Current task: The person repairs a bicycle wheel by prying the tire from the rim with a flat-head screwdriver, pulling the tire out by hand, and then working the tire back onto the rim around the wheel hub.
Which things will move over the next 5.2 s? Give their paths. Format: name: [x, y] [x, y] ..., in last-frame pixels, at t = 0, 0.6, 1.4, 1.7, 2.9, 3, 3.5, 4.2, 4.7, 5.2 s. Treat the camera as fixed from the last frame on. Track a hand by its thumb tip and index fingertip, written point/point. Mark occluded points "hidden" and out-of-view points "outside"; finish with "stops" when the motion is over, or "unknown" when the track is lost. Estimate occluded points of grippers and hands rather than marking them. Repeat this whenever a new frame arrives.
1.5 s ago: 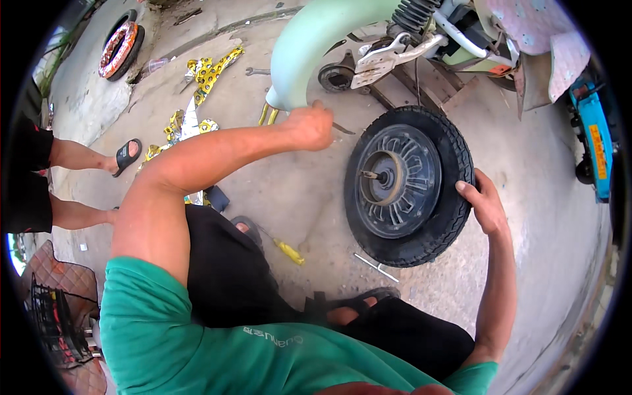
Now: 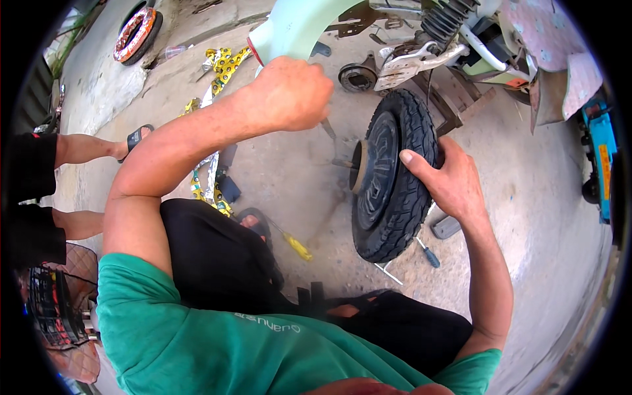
black scooter wheel with hub motor: [394, 176] [378, 177] [363, 179] [351, 181] [366, 144] [362, 142] [359, 128] [366, 120] [359, 122] [341, 103]
left hand: [316, 103]/[304, 97] [326, 79]/[311, 60] [324, 77]/[312, 58] [326, 81]/[315, 59] [361, 160]/[346, 86] [363, 162]/[344, 91] [357, 120]/[347, 68] [285, 142]/[280, 144] [327, 122]/[327, 133] [329, 88]/[324, 92]
right hand: [405, 156]/[434, 161] [376, 168]/[418, 169] [354, 185]/[400, 154] [340, 203]/[384, 154] [359, 78]/[382, 91] [363, 78]/[380, 90] [382, 156]/[385, 138] [359, 157]/[395, 115] [340, 154]/[376, 112] [327, 121]/[362, 86]

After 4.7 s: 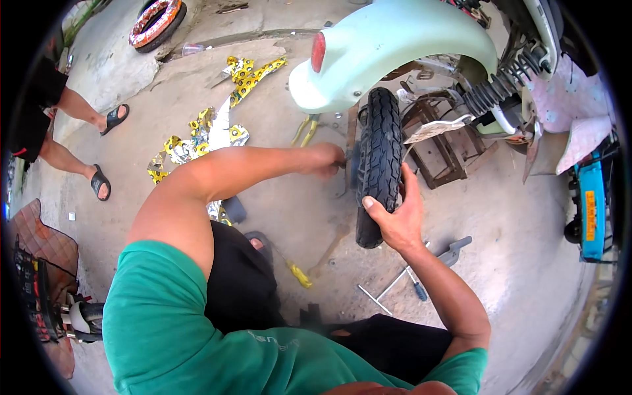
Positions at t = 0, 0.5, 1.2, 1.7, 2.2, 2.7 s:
black scooter wheel with hub motor: [378, 166] [366, 145] [361, 143] [363, 145] [365, 146] [373, 152]
left hand: [342, 157]/[341, 168] [352, 126]/[346, 129] [346, 118]/[342, 122] [350, 121]/[347, 126] [353, 124]/[350, 126] [357, 128]/[352, 127]
right hand: [366, 200]/[401, 162] [359, 168]/[392, 135] [398, 188]/[402, 182] [388, 175]/[395, 170] [386, 175]/[392, 166] [390, 180]/[397, 168]

